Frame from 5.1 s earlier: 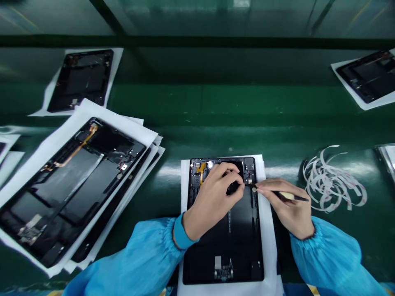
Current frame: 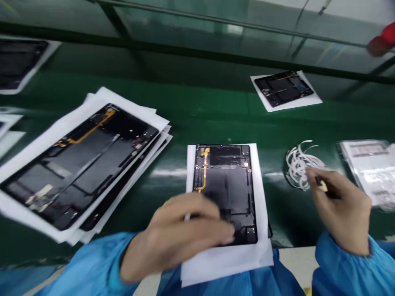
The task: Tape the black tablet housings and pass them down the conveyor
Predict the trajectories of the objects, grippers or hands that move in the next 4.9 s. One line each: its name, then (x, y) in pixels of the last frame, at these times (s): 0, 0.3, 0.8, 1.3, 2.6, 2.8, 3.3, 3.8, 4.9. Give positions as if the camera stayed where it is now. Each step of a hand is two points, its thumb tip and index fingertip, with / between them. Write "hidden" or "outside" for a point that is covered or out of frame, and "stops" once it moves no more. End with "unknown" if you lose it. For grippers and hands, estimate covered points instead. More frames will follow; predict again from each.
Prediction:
black tweezers with cream tape grip: (323, 187) (247, 191) (238, 178) (233, 179) (233, 182) (233, 182) (232, 182) (232, 183) (249, 172)
left hand: (228, 226)/(233, 223) (235, 185)/(235, 180) (225, 246)/(231, 231) (225, 245)/(230, 230) (225, 243)/(231, 229) (225, 243)/(230, 230) (226, 244)/(230, 229) (226, 244)/(230, 230) (224, 188)/(229, 170)
right hand: (303, 180)/(299, 171) (229, 193)/(229, 194) (228, 179)/(227, 182) (234, 178)/(225, 180) (239, 179)/(226, 178) (240, 179)/(227, 178) (238, 179)/(225, 178) (238, 179)/(225, 178) (243, 167)/(240, 164)

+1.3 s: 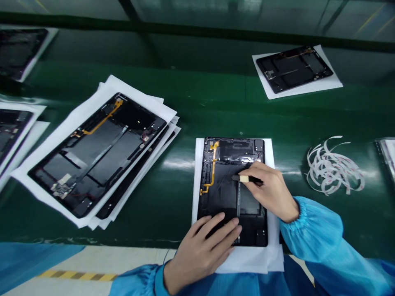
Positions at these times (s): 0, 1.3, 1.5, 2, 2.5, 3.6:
black tweezers with cream tape grip: (246, 178) (245, 181) (246, 180) (244, 181) (243, 182) (265, 172)
left hand: (234, 246)/(240, 231) (234, 243)/(241, 229) (234, 244)/(240, 230) (235, 245)/(240, 229) (235, 245)/(240, 230) (235, 187)/(241, 168)
right hand: (247, 177)/(236, 178) (251, 178)/(237, 176) (253, 179)/(238, 176) (251, 178)/(237, 176) (251, 178)/(237, 176) (257, 166)/(254, 163)

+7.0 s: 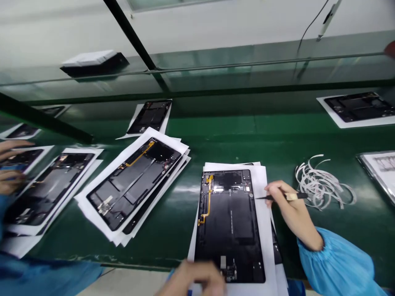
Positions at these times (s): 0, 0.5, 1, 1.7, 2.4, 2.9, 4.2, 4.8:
black tweezers with cream tape grip: (286, 197) (278, 196) (278, 196) (272, 194) (281, 194) (233, 194) (244, 269) outside
white tape backing strip: hidden hidden hidden hidden hidden hidden (236, 235) (229, 249)
left hand: (226, 264)/(228, 265) (241, 189)/(244, 191) (239, 191)/(240, 194) (239, 192)/(240, 194) (241, 190)/(242, 190) (212, 212)/(216, 210) (235, 252)/(245, 251) (223, 274)/(235, 274)
right hand: (269, 187)/(265, 193) (259, 194)/(261, 197) (259, 193)/(261, 197) (254, 192)/(253, 195) (261, 193)/(264, 195) (235, 194)/(230, 188) (254, 260)/(235, 241) (238, 278)/(224, 275)

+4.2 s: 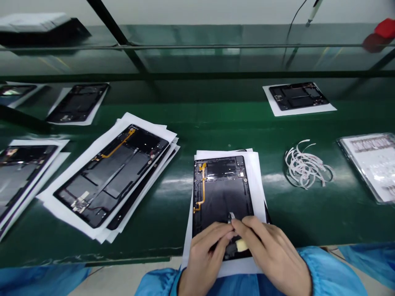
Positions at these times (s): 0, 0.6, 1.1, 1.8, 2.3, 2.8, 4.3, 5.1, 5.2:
black tweezers with cream tape grip: (241, 246) (235, 276) (268, 184) (271, 182) (241, 176) (235, 178) (234, 180) stops
white tape backing strip: (232, 217) (225, 230) (246, 197) hidden hidden hidden hidden hidden hidden
left hand: (231, 233)/(241, 230) (220, 254)/(232, 251) unknown
right hand: (251, 237)/(231, 223) (235, 254)/(221, 254) (260, 178)/(257, 181) (258, 183)/(258, 178) (230, 181)/(236, 186) (232, 178)/(229, 181) (234, 179)/(226, 178) stops

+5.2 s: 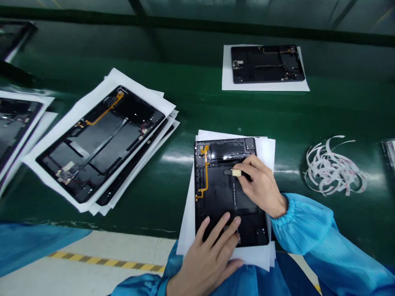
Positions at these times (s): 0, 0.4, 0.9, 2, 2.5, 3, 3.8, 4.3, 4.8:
black tweezers with cream tape grip: (238, 173) (237, 173) (253, 167) (255, 168) (246, 167) (250, 166) (293, 163) (303, 176) (294, 176)
black tablet housing on white sheet: (230, 192) (230, 192) (230, 192) (168, 131) (127, 43) stops
black tablet housing on white sheet: (267, 64) (267, 64) (267, 64) (267, 64) (267, 64) (230, 35) (234, 171) (229, 190) (229, 190)
left hand: (245, 259)/(238, 237) (243, 264)/(236, 226) (231, 189)/(230, 168) (134, 94)/(102, 87) outside (191, 50)/(191, 55) (219, 206)/(215, 182) (230, 239)/(236, 229) (253, 160)/(256, 162)
right hand: (241, 171)/(230, 170) (244, 172)/(230, 165) (247, 162)/(245, 161) (256, 161)/(251, 153) (252, 163)/(242, 156) (254, 163)/(243, 157) (268, 150)/(262, 147) (275, 170)/(276, 168) (267, 168)/(267, 168)

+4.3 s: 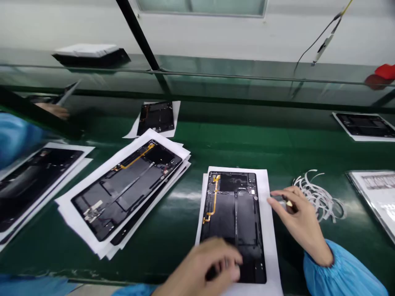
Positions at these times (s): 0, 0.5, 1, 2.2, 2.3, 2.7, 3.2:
black tweezers with cream tape grip: (288, 203) (283, 204) (282, 203) (290, 194) (291, 189) (236, 192) outside
left hand: (237, 265)/(242, 256) (250, 192)/(252, 194) (244, 194)/(246, 197) (244, 193)/(248, 190) (240, 191)/(243, 181) (219, 232)/(224, 233) (235, 263)/(237, 267)
right hand: (267, 199)/(269, 198) (262, 198)/(262, 198) (261, 199)/(261, 198) (274, 191)/(269, 194) (280, 185)/(267, 183) (237, 194)/(235, 194) (242, 279)/(234, 270)

